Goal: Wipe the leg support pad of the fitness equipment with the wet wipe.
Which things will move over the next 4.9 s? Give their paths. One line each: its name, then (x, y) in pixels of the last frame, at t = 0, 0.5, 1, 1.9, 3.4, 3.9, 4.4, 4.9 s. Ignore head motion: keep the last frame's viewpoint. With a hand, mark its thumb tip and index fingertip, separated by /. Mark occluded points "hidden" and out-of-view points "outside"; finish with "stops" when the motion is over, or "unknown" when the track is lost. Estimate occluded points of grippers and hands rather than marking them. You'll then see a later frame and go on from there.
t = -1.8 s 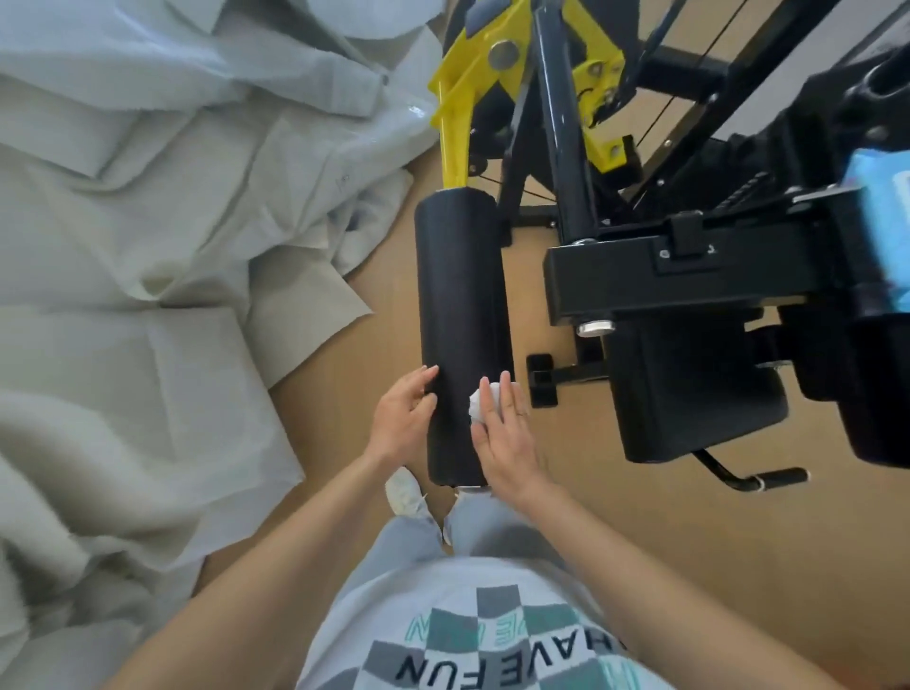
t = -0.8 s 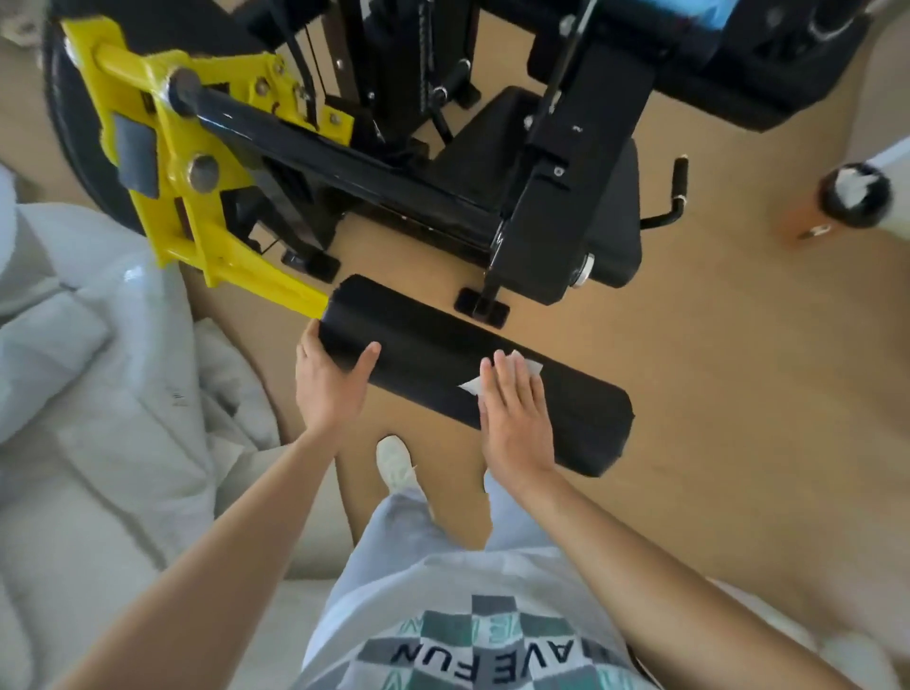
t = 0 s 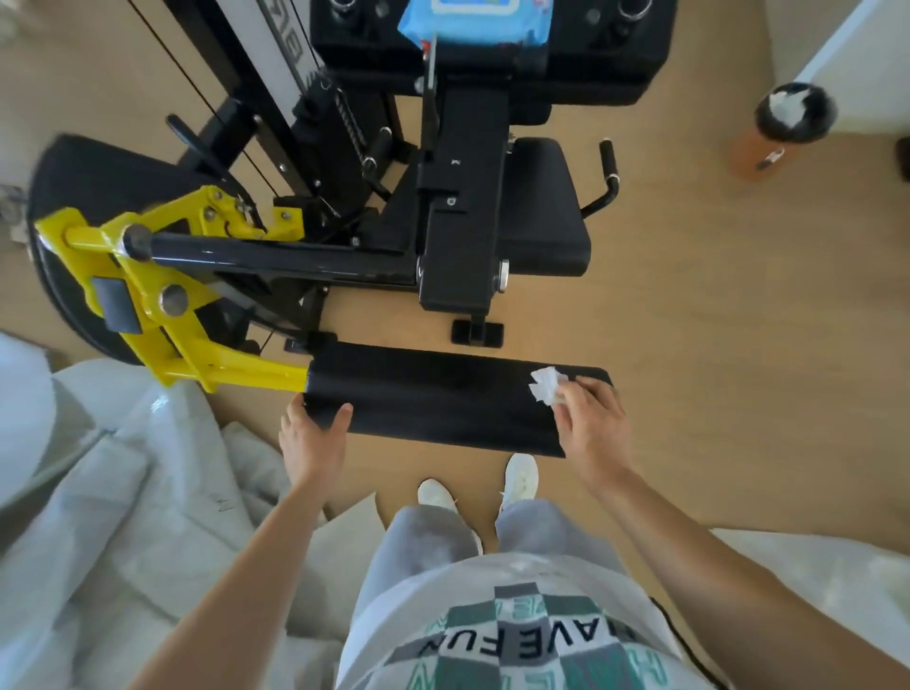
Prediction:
white wet wipe: (547, 386) (467, 395) (575, 407) (324, 375) (347, 378) (377, 394) (556, 427) (508, 392)
left hand: (345, 405)/(304, 397) (339, 384)/(309, 358) (338, 390)/(312, 359) (311, 408)/(308, 369) (297, 427)/(307, 383) (300, 425)/(306, 393) (339, 387)/(312, 353) (346, 388)/(317, 353)
right hand: (565, 405)/(565, 397) (479, 420)/(472, 412) (577, 437)/(571, 431) (338, 392)/(331, 385) (353, 395)/(350, 401) (379, 410)/(378, 404) (553, 439)/(553, 432) (502, 407)/(503, 401)

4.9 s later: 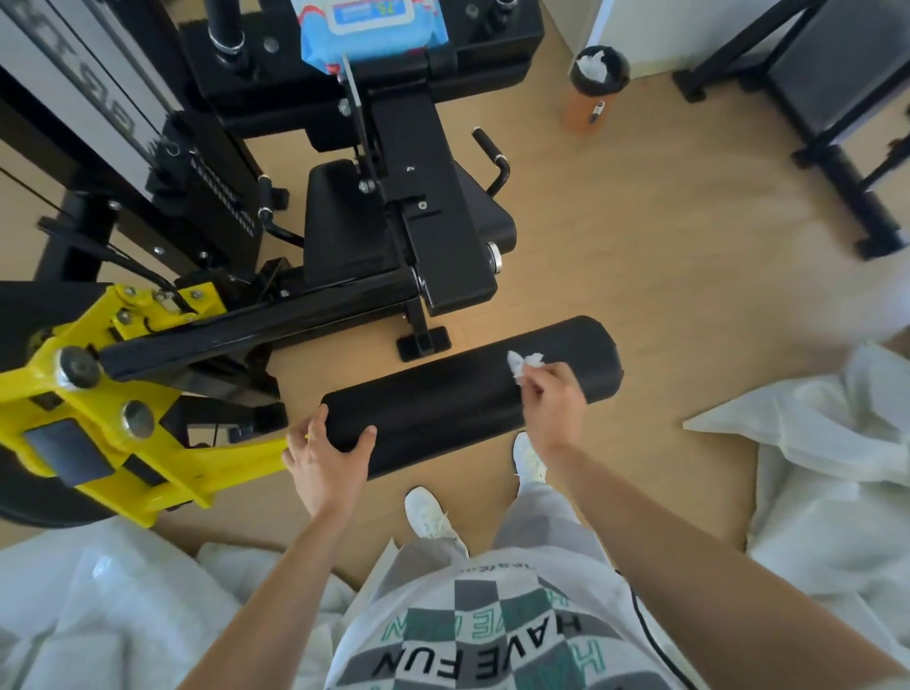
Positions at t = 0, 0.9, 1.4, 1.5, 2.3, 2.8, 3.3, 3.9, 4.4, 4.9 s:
white wet wipe: (523, 366) (344, 437) (511, 378) (557, 364) (407, 407) (343, 443) (516, 376) (546, 365) (389, 397) (448, 384)
left hand: (369, 430)/(322, 410) (353, 462)/(320, 428) (352, 442)/(316, 425) (360, 434)/(313, 414) (364, 462)/(320, 419) (333, 499)/(324, 449) (342, 442)/(318, 413) (349, 438)/(327, 407) (355, 451)/(330, 413) (357, 446)/(330, 416)
right hand: (525, 382)/(522, 376) (369, 450)/(356, 437) (519, 394)/(515, 383) (563, 380)/(557, 371) (413, 420)/(413, 422) (361, 460)/(359, 451) (513, 384)/(516, 383) (546, 393)/(538, 376) (393, 455)/(390, 411) (454, 436)/(452, 388)

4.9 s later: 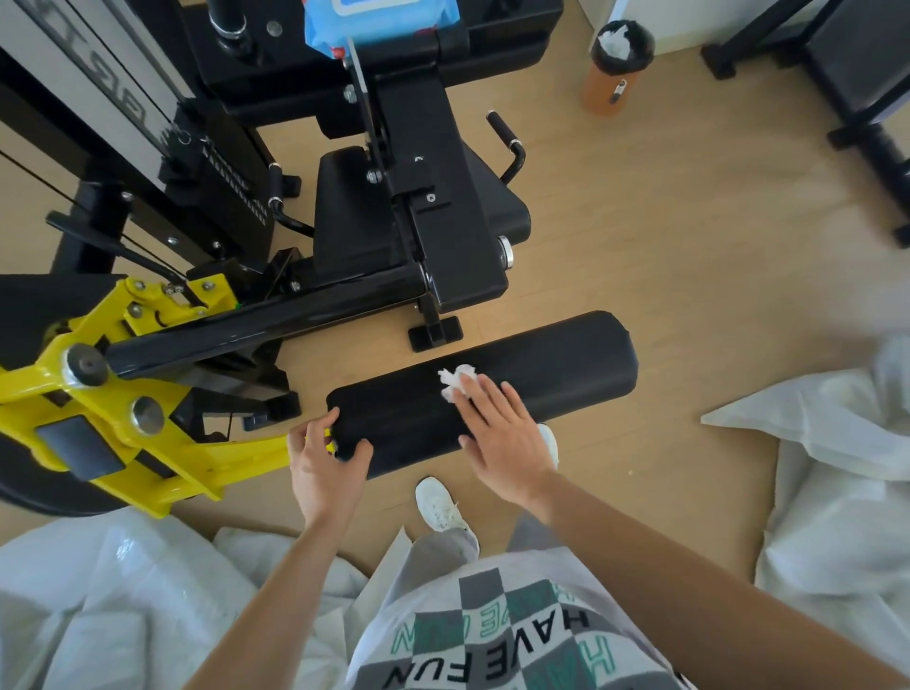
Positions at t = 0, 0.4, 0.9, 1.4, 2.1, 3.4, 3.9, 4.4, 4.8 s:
white wet wipe: (456, 381) (623, 334) (447, 381) (348, 442) (626, 335) (434, 385) (620, 322) (383, 396) (367, 420)
left hand: (365, 443)/(338, 412) (367, 440)/(328, 403) (369, 464)/(332, 419) (355, 501)/(342, 442) (379, 428)/(323, 401) (351, 476)/(332, 436) (373, 450)/(328, 421) stops
right hand: (463, 434)/(461, 386) (590, 383)/(619, 346) (443, 446)/(448, 389) (376, 492)/(357, 443) (591, 377)/(618, 344) (443, 439)/(437, 392) (588, 355)/(613, 331) (398, 443)/(383, 399) (410, 458)/(371, 421)

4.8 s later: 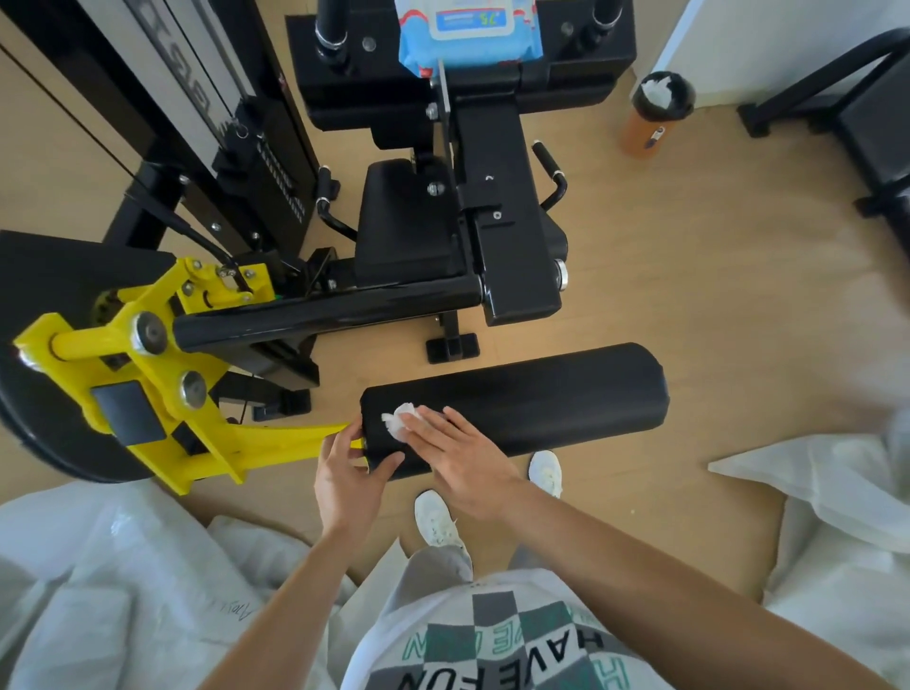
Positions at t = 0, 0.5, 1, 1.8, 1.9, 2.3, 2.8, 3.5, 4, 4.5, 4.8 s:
white wet wipe: (400, 421) (590, 358) (532, 370) (447, 402) (479, 394) (623, 366) (456, 391) (530, 378) (621, 358) (408, 416) (390, 413)
left hand: (400, 454)/(360, 418) (394, 421)/(354, 403) (401, 434)/(361, 410) (381, 455)/(360, 425) (378, 451)/(361, 425) (377, 453)/(361, 428) (376, 452)/(360, 428) (386, 446)/(355, 422) (410, 427)/(359, 399) (376, 470)/(365, 430) (371, 474)/(363, 432)
right hand: (437, 465)/(404, 422) (573, 396)/(585, 361) (516, 410)/(530, 369) (460, 448)/(448, 408) (485, 441)/(480, 400) (597, 402)/(616, 371) (449, 444)/(453, 397) (522, 426)/(526, 382) (593, 394)/(615, 362) (414, 475)/(406, 422) (410, 467)/(393, 419)

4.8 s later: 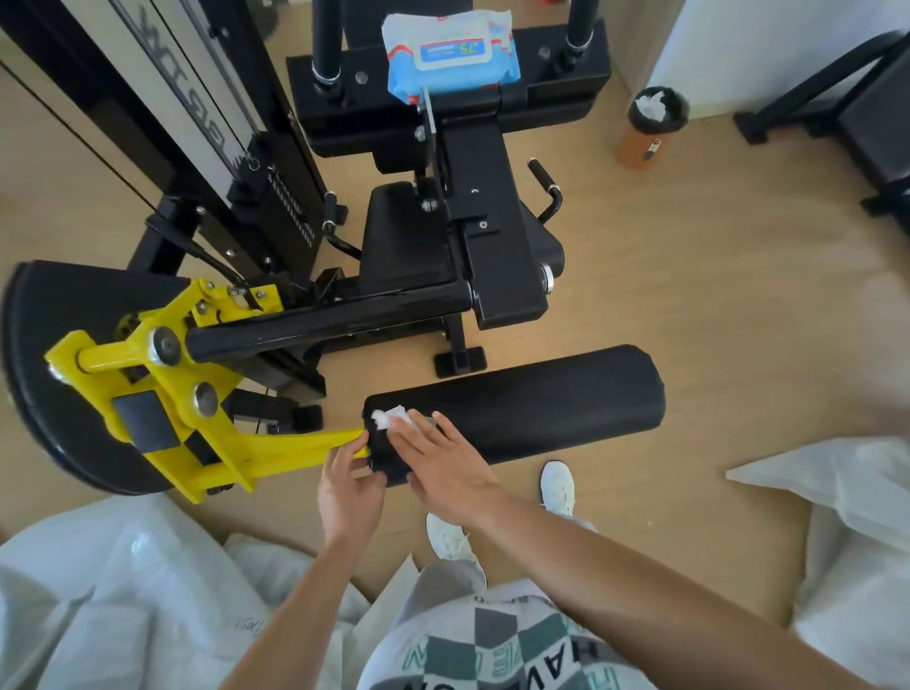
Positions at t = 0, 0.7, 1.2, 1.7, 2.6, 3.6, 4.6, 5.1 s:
white wet wipe: (391, 418) (635, 360) (442, 403) (416, 416) (546, 369) (396, 431) (361, 452) (351, 467)
left hand: (374, 478)/(366, 438) (403, 426)/(362, 405) (392, 457)/(368, 428) (372, 464)/(366, 435) (408, 434)/(360, 410) (411, 458)/(395, 437) (366, 446)/(363, 439) (351, 462)/(357, 460)
right hand: (411, 470)/(394, 424) (606, 391)/(629, 363) (440, 458)/(441, 408) (429, 470)/(417, 421) (520, 408)/(541, 365) (421, 478)/(402, 406) (432, 489)/(421, 412) (421, 439)/(423, 378)

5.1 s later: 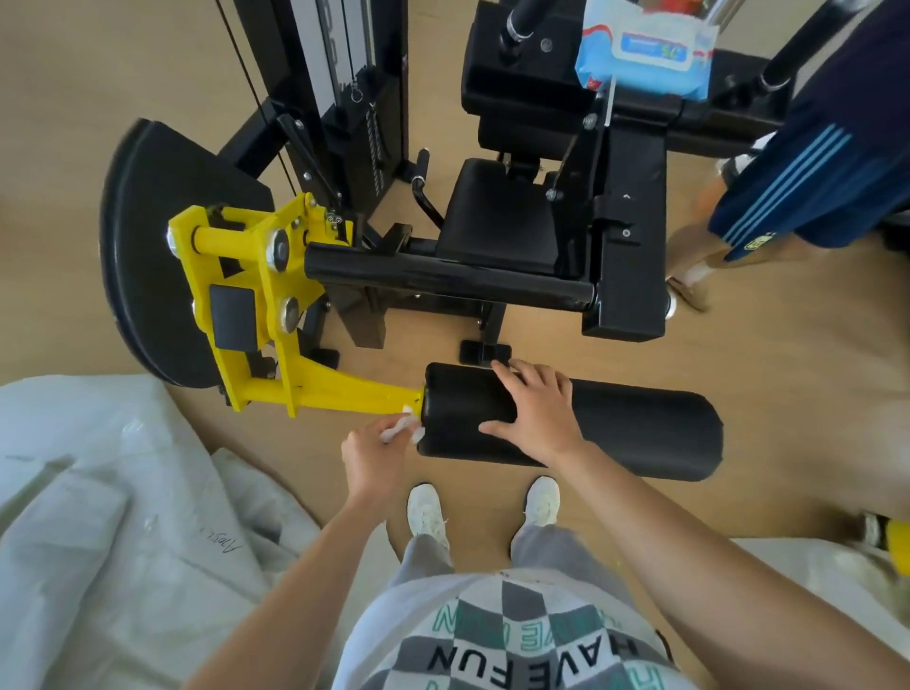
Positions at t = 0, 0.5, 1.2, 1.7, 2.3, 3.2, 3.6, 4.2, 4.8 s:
white wet wipe: (404, 425) (420, 392) (401, 418) (414, 411) (414, 413) (410, 435) (401, 432) (406, 454) (408, 462)
left hand: (406, 420)/(411, 420) (424, 387)/(429, 411) (409, 408)/(404, 412) (418, 409)/(419, 420) (414, 411)/(417, 413) (410, 428)/(411, 434) (399, 427)/(403, 433) (402, 449)/(400, 452) (408, 459)/(407, 459)
right hand: (480, 421)/(497, 362) (487, 448)/(502, 379) (482, 468)/(481, 403) (481, 427)/(479, 364) (476, 460)/(479, 395) (469, 449)/(488, 384) (472, 431)/(487, 370) (464, 433)/(479, 361) (470, 441)/(482, 380)

